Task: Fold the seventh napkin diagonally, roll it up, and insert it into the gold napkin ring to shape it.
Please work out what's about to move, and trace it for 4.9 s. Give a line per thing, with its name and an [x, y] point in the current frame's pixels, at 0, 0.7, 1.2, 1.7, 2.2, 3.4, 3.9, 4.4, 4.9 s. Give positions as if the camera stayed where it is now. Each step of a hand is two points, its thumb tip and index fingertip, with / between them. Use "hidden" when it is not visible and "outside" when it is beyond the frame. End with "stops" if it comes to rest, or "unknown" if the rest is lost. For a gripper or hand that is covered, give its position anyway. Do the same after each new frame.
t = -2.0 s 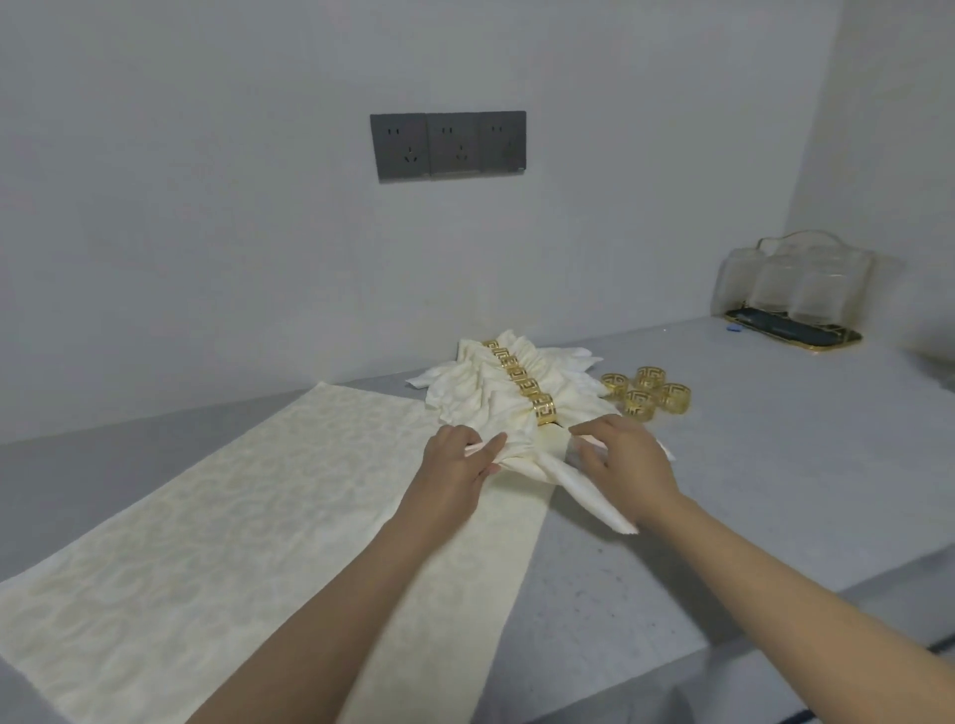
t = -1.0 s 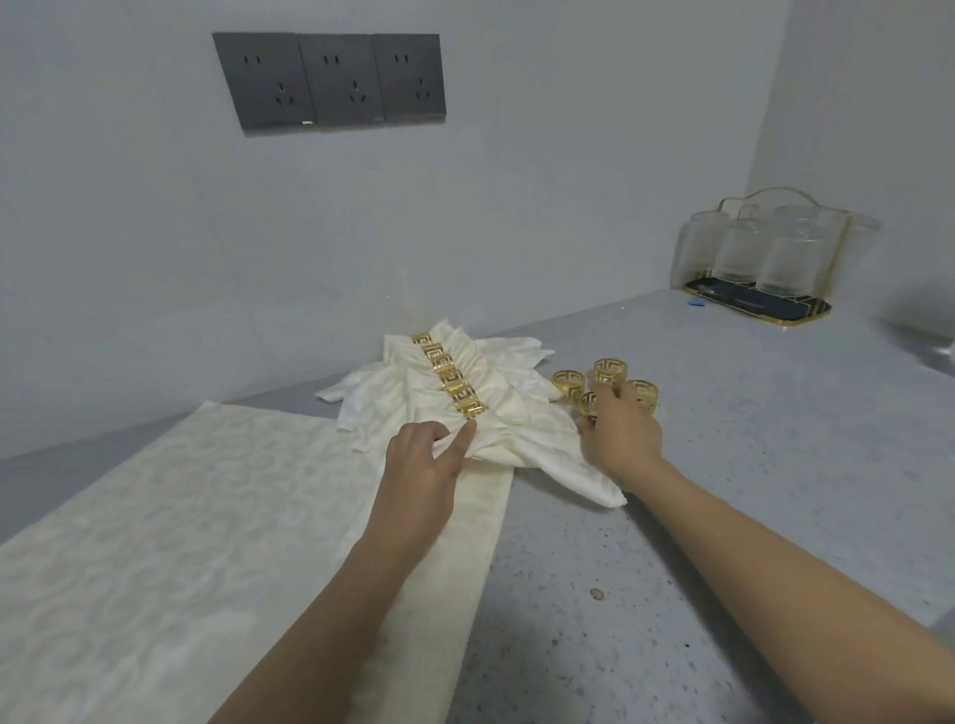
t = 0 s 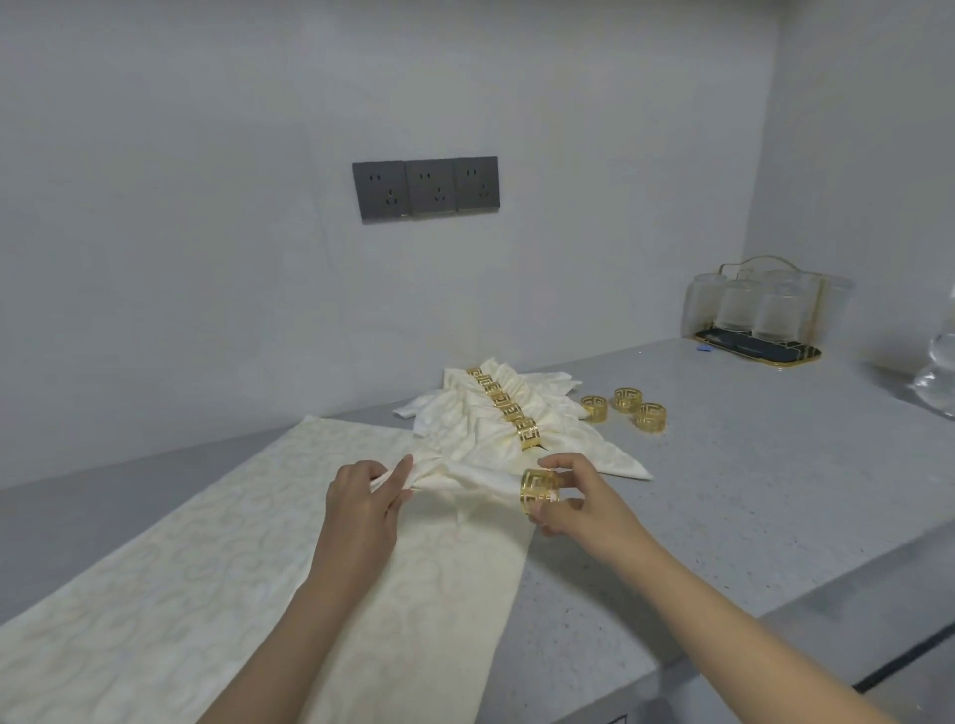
cream cloth napkin: [455, 473] [432, 522] [429, 529] [433, 536] [439, 575] [438, 580] [425, 582] [448, 580] [418, 588]
gold napkin ring: [539, 490] [491, 520] [484, 533] [481, 546] [468, 572] [457, 572] [447, 577] [422, 581] [382, 593]
left hand: [404, 486]/[408, 454] [387, 523]/[403, 490] [387, 525]/[404, 492] [390, 530]/[406, 496] [410, 586]/[433, 548] [431, 557]/[449, 541] [456, 610]/[439, 531] [421, 610]/[423, 561] [387, 613]/[391, 564]
right hand: [530, 505]/[535, 466] [494, 544]/[482, 500] [479, 537]/[478, 504] [473, 565]/[482, 510] [461, 594]/[481, 547] [452, 606]/[452, 544] [446, 602]/[444, 540] [458, 576]/[444, 538] [453, 579]/[438, 566]

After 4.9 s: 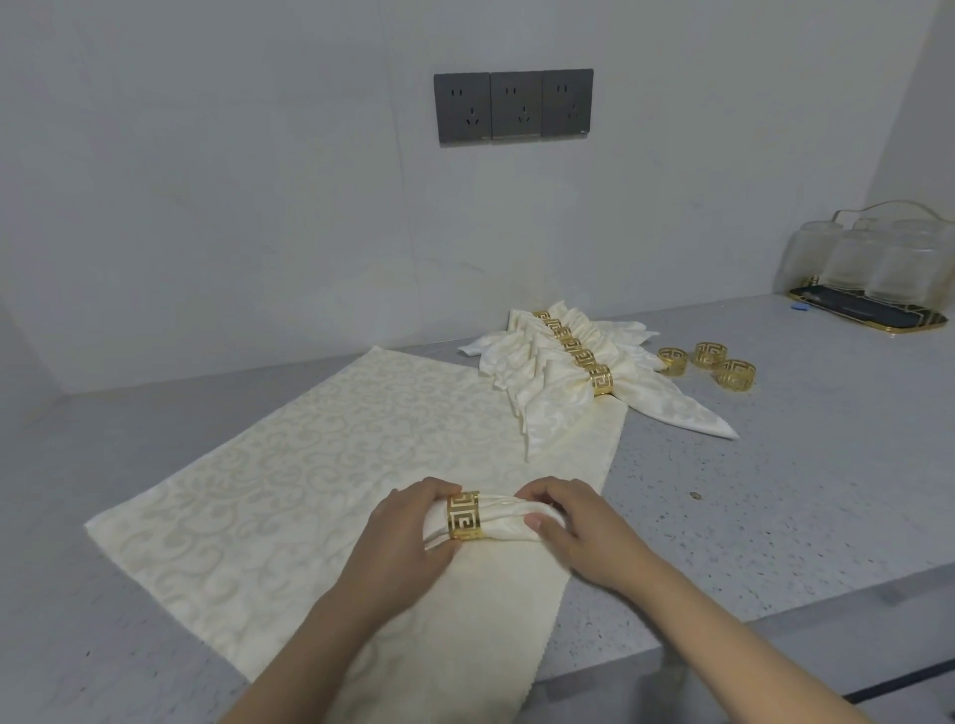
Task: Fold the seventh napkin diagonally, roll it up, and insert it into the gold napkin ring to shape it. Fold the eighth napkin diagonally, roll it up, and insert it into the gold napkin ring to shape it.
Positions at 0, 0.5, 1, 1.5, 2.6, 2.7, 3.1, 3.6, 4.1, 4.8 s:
cream cloth napkin: [492, 517] [442, 528] [441, 536] [437, 519] [570, 445] [601, 432] [601, 399] [597, 410] stops
gold napkin ring: [464, 515] [466, 519] [466, 528] [463, 512] [593, 431] [623, 417] [619, 391] stops
cream cloth napkin: [358, 496] [358, 496] [358, 496] [358, 496] [358, 496] [358, 496] [358, 496] [358, 496] [358, 496] [387, 513]
left hand: [463, 535]/[467, 490] [450, 525]/[444, 509] [425, 499]/[410, 524] [418, 485]/[405, 495] [592, 429]/[550, 407] [626, 395]/[577, 392] [578, 376]/[564, 374] [576, 387]/[557, 381] [539, 425]/[525, 417] [413, 616]/[396, 596]
right hand: [526, 513]/[512, 498] [471, 536]/[470, 498] [490, 494]/[491, 466] [503, 459]/[519, 496] [629, 392]/[654, 429] [657, 372]/[673, 408] [648, 363]/[649, 370] [647, 370]/[649, 371] [598, 404]/[591, 399] [452, 599]/[452, 575]

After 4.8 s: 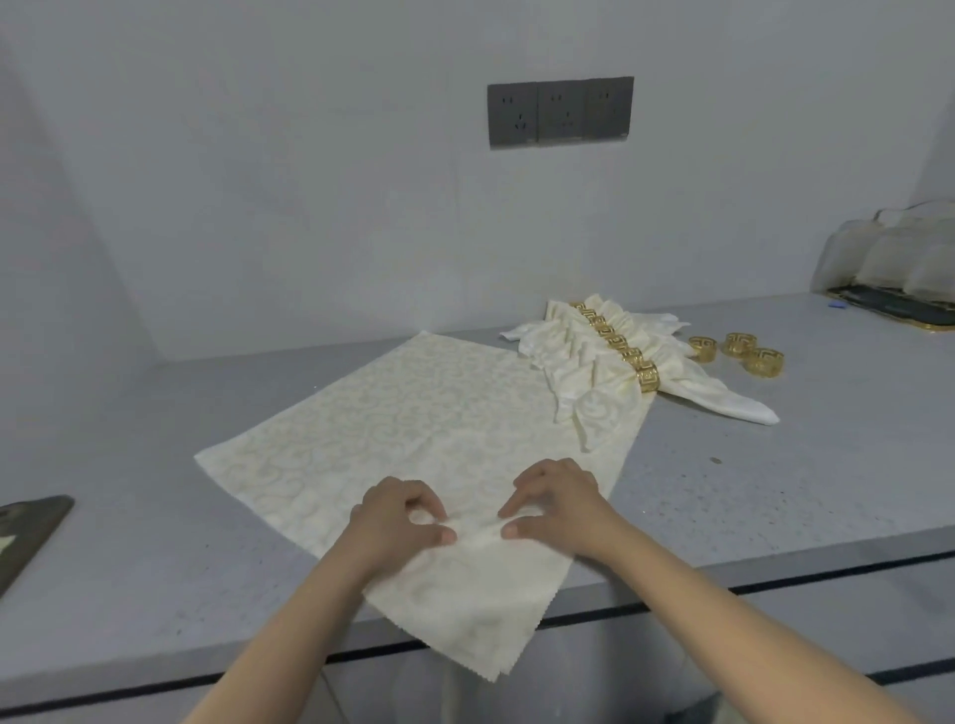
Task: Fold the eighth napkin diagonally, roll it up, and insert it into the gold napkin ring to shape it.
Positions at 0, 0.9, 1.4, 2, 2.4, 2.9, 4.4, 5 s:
cream cloth napkin: [433, 470] [422, 504] [399, 501] [399, 507] [404, 526] [456, 527] [473, 512] [444, 529]
left hand: [462, 535]/[448, 518] [389, 460]/[372, 475] [338, 435]/[322, 448] [346, 436]/[338, 413] [343, 467]/[343, 436] [386, 477]/[379, 441] [381, 486]/[381, 443] [399, 479]/[388, 451]
right hand: [495, 524]/[495, 507] [446, 451]/[462, 464] [413, 418]/[417, 418] [416, 408]/[419, 393] [424, 441]/[433, 431] [509, 445]/[520, 444] [564, 437]/[583, 439] [487, 462]/[481, 444]

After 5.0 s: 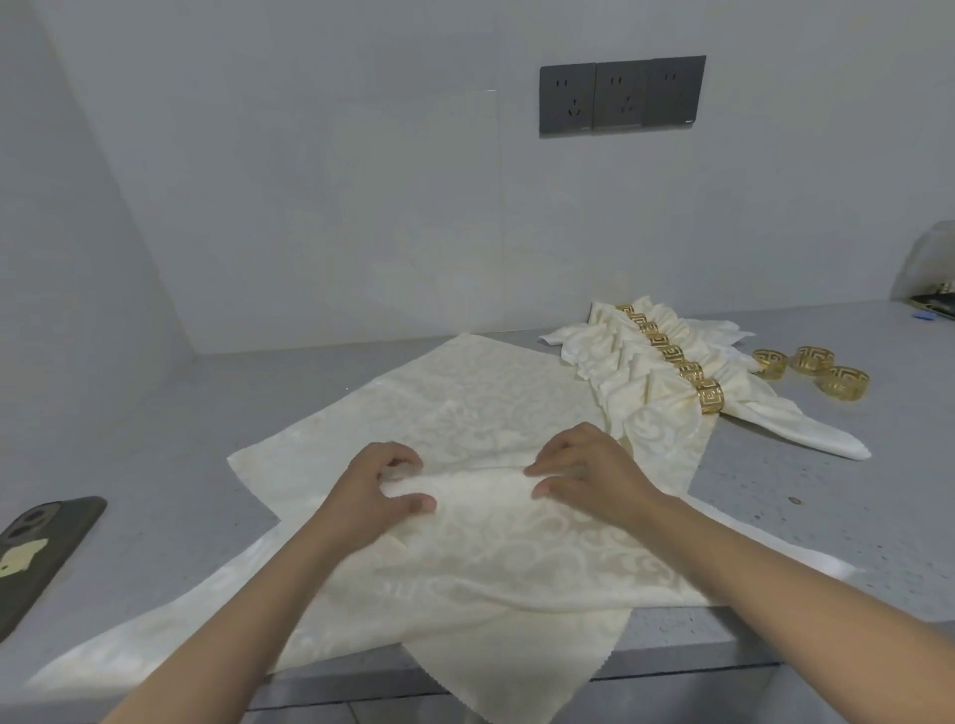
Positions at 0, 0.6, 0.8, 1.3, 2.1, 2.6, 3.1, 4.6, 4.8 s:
cream cloth napkin: [477, 545] [460, 533] [456, 536] [448, 536] [447, 522] [447, 521] [445, 526] [445, 521] [445, 518]
left hand: [436, 500]/[425, 470] [434, 412]/[422, 429] [410, 413]/[419, 416] [426, 434]/[410, 429] [418, 417]/[416, 424] [414, 420]/[417, 424] [412, 416]/[414, 418] [445, 449]/[436, 428] [435, 439]/[431, 433]
right hand: [532, 486]/[525, 466] [500, 412]/[517, 437] [492, 414]/[494, 424] [484, 416]/[491, 416] [488, 403]/[489, 413] [489, 409]/[484, 420] [475, 421]/[483, 421] [453, 435]/[460, 427] [457, 434]/[463, 431]

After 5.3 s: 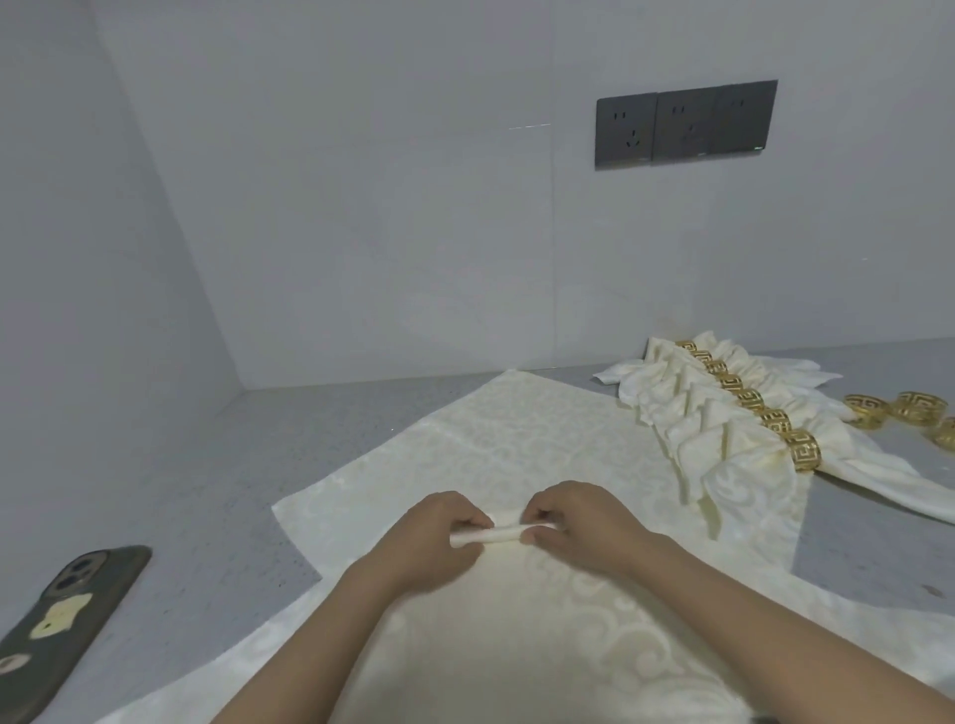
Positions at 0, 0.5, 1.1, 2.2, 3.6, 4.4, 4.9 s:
cream cloth napkin: [504, 627] [502, 621] [506, 614] [509, 640] [520, 633] [524, 588] [525, 609]
left hand: [475, 539]/[496, 533] [482, 532]/[493, 531] [499, 534]/[482, 497] [490, 556]/[455, 570] [485, 571]/[453, 598] [496, 562]/[472, 544] [494, 573]/[470, 596]
right hand: [523, 526]/[522, 521] [538, 529]/[529, 528] [518, 518]/[519, 481] [536, 542]/[577, 557] [545, 564]/[605, 582] [546, 539]/[562, 528] [557, 566]/[598, 590]

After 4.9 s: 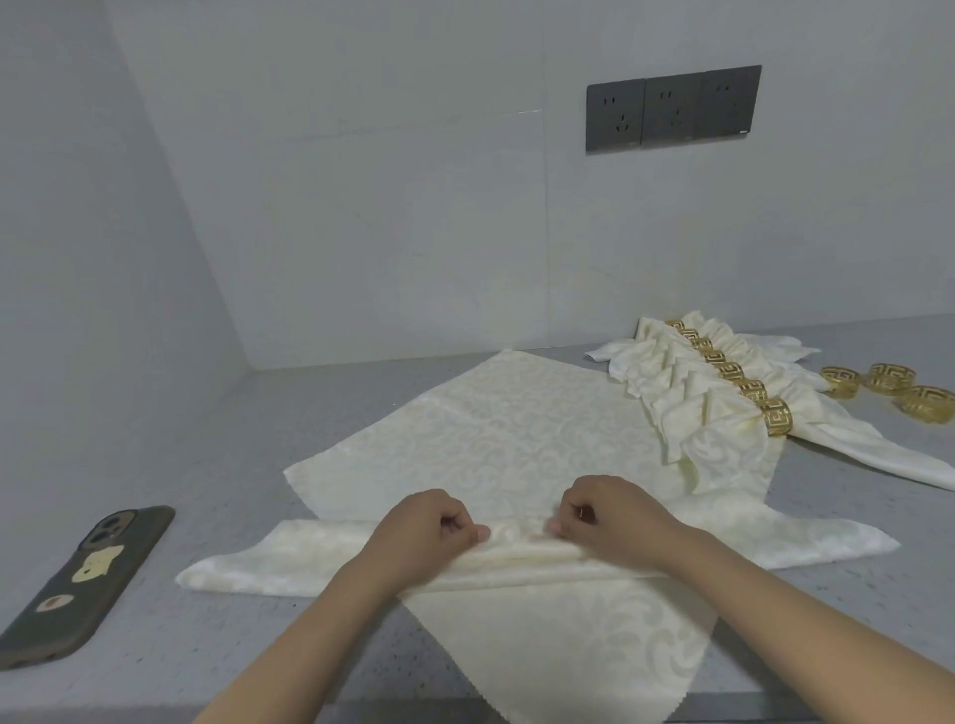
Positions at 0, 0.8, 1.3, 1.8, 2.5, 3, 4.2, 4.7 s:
cream cloth napkin: [515, 552] [519, 562] [508, 572] [444, 568] [437, 573] [462, 588] [523, 610] [578, 595]
left hand: [487, 522]/[465, 542] [492, 578]/[504, 512] [498, 583]/[508, 530] [425, 569]/[437, 533] [422, 572]/[388, 557] [443, 546]/[440, 572] [478, 592]/[502, 540] [483, 585]/[503, 541]
right hand: [544, 515]/[580, 535] [569, 574]/[533, 513] [514, 552]/[501, 556] [452, 572]/[455, 555] [449, 567]/[422, 541] [488, 566]/[468, 575] [508, 580]/[502, 557] [556, 546]/[568, 531]

